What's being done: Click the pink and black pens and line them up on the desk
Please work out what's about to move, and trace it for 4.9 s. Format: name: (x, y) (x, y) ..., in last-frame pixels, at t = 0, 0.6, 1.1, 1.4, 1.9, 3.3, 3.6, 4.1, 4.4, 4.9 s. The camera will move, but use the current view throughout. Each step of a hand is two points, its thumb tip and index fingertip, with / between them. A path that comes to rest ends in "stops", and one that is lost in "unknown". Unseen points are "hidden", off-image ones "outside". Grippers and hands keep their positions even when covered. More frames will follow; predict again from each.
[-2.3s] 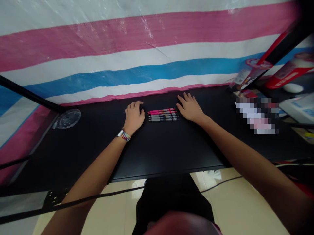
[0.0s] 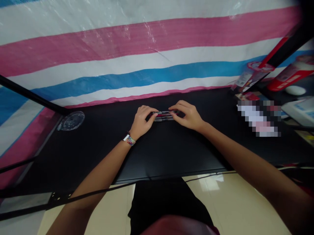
black pen with grey grip: (165, 112) (165, 109) (166, 109) (165, 109) (163, 108) (163, 106) (164, 104) (166, 102) (162, 106) (163, 106)
left hand: (158, 114)/(159, 114) (156, 112)/(157, 111) (157, 112)/(157, 112) (156, 112)/(157, 111) (155, 110)/(156, 109) (153, 108)/(151, 108) (149, 105)/(149, 106) (149, 105)/(149, 103) (149, 104)/(149, 113) (157, 112)/(152, 100)
right hand: (172, 113)/(168, 112) (174, 107)/(174, 105) (175, 108)/(176, 105) (174, 108)/(175, 105) (173, 105)/(172, 104) (176, 105)/(175, 103) (177, 104)/(178, 101) (180, 102)/(180, 99) (175, 108)/(174, 104) (175, 107)/(174, 104)

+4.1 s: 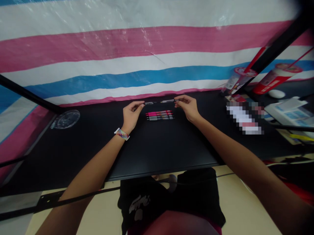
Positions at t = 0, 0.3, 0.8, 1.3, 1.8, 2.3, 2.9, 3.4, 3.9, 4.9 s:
black pen with grey grip: (161, 102) (158, 106) (159, 106) (158, 107) (159, 108) (160, 105) (161, 105) (161, 105) (161, 105) (158, 109)
left hand: (144, 104)/(145, 103) (144, 104)/(144, 112) (152, 112)/(147, 99) (148, 105)/(149, 109) (150, 109)/(151, 109) (150, 108)/(149, 107) (151, 108)/(150, 107) (152, 109)/(151, 107) (151, 109)/(151, 107) (148, 109)/(149, 108)
right hand: (174, 102)/(175, 99) (169, 107)/(169, 104) (169, 106)/(169, 104) (169, 107)/(169, 104) (171, 107)/(171, 104) (174, 103)/(167, 101) (177, 102)/(169, 99) (178, 102)/(173, 99) (177, 102)/(172, 99) (170, 109)/(166, 109)

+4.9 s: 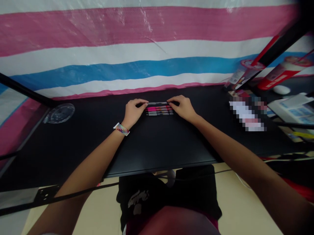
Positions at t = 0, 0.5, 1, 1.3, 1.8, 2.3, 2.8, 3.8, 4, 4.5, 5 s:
black pen with grey grip: (160, 114) (160, 114) (160, 114) (160, 114) (160, 114) (160, 114) (159, 115) (160, 102) stops
left hand: (147, 104)/(148, 103) (145, 104)/(148, 102) (149, 101)/(150, 95) (148, 102)/(151, 97) (152, 105)/(154, 102) (152, 106)/(154, 104) (146, 103)/(148, 102) (150, 103)/(152, 103) (150, 101)/(150, 106) (150, 101)/(148, 110) (153, 105)/(154, 103)
right hand: (170, 104)/(166, 104) (173, 105)/(165, 104) (167, 104)/(164, 95) (166, 107)/(162, 97) (163, 115)/(158, 111) (164, 114)/(158, 110) (161, 117)/(159, 117) (169, 102)/(166, 100) (168, 102)/(166, 100) (167, 103)/(167, 101) (169, 100)/(168, 100)

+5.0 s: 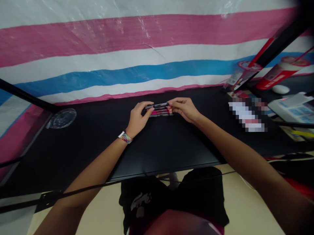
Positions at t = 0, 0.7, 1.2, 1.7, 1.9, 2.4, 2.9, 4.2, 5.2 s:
black pen with grey grip: (158, 106) (158, 108) (158, 105) (158, 104) (158, 104) (158, 103) (161, 99) (159, 103) (159, 102)
left hand: (154, 108)/(154, 106) (150, 106)/(150, 115) (151, 106)/(149, 107) (151, 106)/(147, 105) (147, 103)/(146, 110) (145, 102)/(145, 110) (144, 103)/(144, 101) (149, 105)/(146, 97) (146, 103)/(147, 106)
right hand: (169, 103)/(168, 103) (166, 107)/(166, 105) (169, 103)/(168, 101) (169, 102)/(169, 101) (170, 102)/(169, 101) (171, 101)/(170, 100) (177, 99)/(176, 97) (170, 102)/(170, 100) (176, 99)/(168, 98)

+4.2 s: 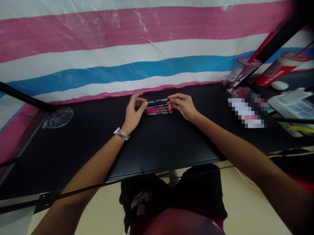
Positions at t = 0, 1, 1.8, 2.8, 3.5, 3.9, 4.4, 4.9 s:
left hand: (148, 103)/(144, 94) (145, 101)/(146, 104) (148, 103)/(148, 104) (149, 103)/(148, 105) (147, 101)/(144, 112) (151, 105)/(151, 107) (151, 106)/(151, 112) (152, 107)/(152, 106)
right hand: (170, 100)/(169, 98) (175, 96)/(167, 95) (173, 97)/(169, 95) (173, 93)/(169, 93) (168, 97)/(166, 97) (169, 98)/(167, 98) (165, 102)/(165, 102) (170, 97)/(165, 97)

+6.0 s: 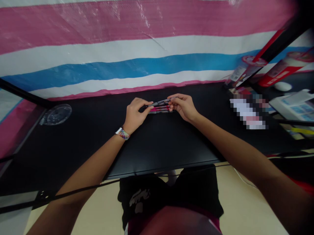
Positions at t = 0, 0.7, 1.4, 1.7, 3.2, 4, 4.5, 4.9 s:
black pen with grey grip: (160, 102) (158, 99) (158, 104) (156, 111) stops
black pen with grey grip: (160, 112) (160, 112) (160, 112) (160, 112) (160, 112) (160, 112) (160, 112) (160, 124)
left hand: (153, 106)/(153, 105) (151, 102)/(151, 102) (148, 101)/(149, 100) (143, 96)/(146, 90) (151, 106)/(157, 106) (145, 104)/(152, 106) (146, 106)/(150, 106) (150, 106)/(152, 107)
right hand: (170, 99)/(169, 99) (169, 97)/(167, 97) (169, 104)/(163, 101) (171, 97)/(166, 91) (165, 110)/(159, 105) (165, 108)/(159, 108) (154, 126)/(153, 124) (157, 125)/(155, 124)

